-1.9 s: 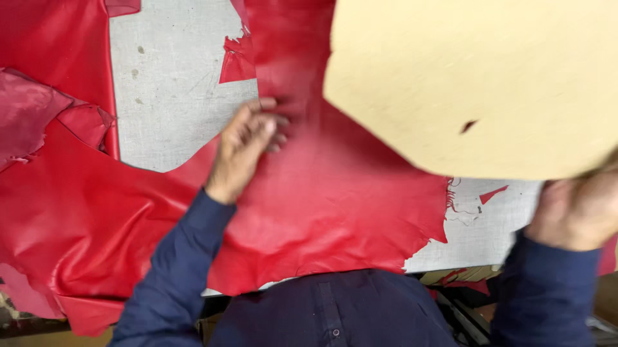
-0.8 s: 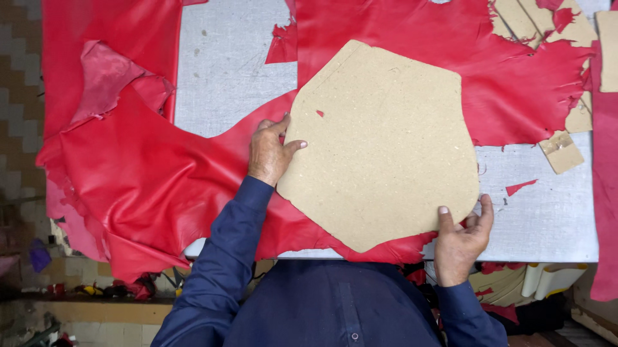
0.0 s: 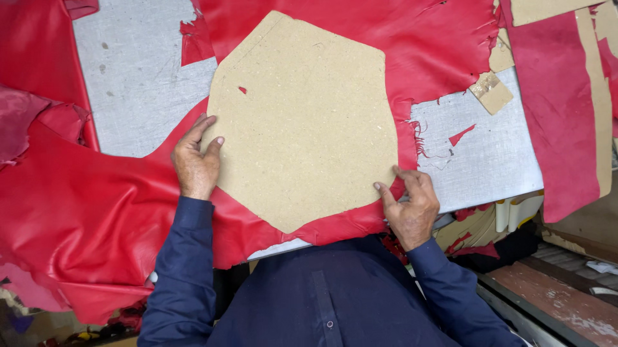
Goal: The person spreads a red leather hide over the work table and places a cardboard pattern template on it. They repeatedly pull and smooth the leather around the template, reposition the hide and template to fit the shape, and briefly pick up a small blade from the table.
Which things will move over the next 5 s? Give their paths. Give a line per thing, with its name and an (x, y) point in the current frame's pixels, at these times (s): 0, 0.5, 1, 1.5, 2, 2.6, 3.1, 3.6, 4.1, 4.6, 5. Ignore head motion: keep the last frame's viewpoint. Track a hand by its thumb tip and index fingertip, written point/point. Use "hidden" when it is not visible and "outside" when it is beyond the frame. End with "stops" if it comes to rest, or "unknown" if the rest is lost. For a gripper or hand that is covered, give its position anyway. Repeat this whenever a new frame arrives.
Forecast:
large polygonal tan cardboard template: (302, 122) (317, 121) (322, 119) (320, 116) (310, 119) (310, 110) (230, 122) (214, 139) (309, 118) (311, 120) (314, 117)
left hand: (221, 140)/(213, 117) (239, 150)/(228, 115) (249, 156)/(220, 126) (257, 195)/(223, 128) (243, 192)/(216, 127) (240, 189)/(208, 125) (223, 160)/(224, 140) (237, 160)/(234, 134) (238, 191)/(208, 125) (242, 191)/(213, 124) (246, 191)/(215, 125)
right hand: (378, 189)/(400, 171) (366, 212)/(389, 172) (366, 209)/(391, 175) (364, 209)/(390, 173) (361, 207)/(387, 171) (376, 187)/(396, 171) (267, 264)/(260, 259) (272, 274)/(267, 270) (373, 199)/(393, 164) stops

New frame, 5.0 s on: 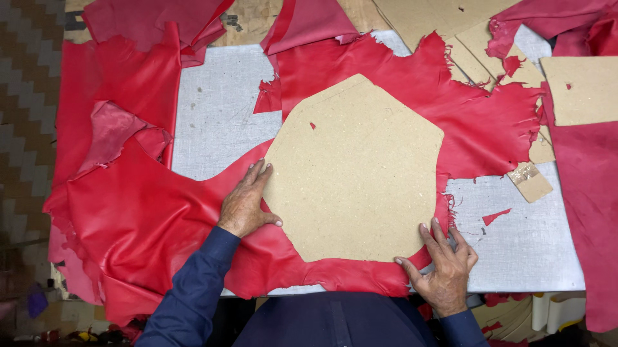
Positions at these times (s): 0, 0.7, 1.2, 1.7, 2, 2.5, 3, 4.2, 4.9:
large polygonal tan cardboard template: (354, 173) (379, 163) (346, 135) (354, 162) (368, 178) (356, 171) (364, 171) (355, 155) (348, 175)
left hand: (279, 228)/(267, 164) (276, 206)/(248, 153) (288, 204)/(262, 161) (280, 189)/(269, 161) (288, 185)/(273, 155) (280, 176)/(260, 157) (299, 219)/(277, 182) (278, 201)/(258, 170) (272, 202)/(270, 208)
right hand: (396, 261)/(423, 227) (410, 220)/(397, 208) (398, 217)/(401, 207) (424, 229)/(454, 218) (426, 235)/(459, 217) (413, 234)/(446, 217) (416, 252)/(418, 238) (328, 79)/(303, 53) (453, 219)/(472, 204)

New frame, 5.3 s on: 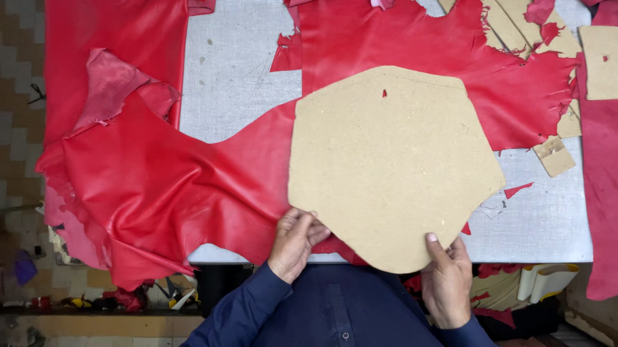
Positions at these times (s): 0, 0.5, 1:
large polygonal tan cardboard template: (391, 166) (388, 124) (368, 123)
left hand: (311, 213)/(315, 217) (296, 181)/(286, 121) (284, 176)/(277, 123)
right hand: (437, 234)/(447, 221) (445, 168)/(455, 148) (426, 194)/(445, 176)

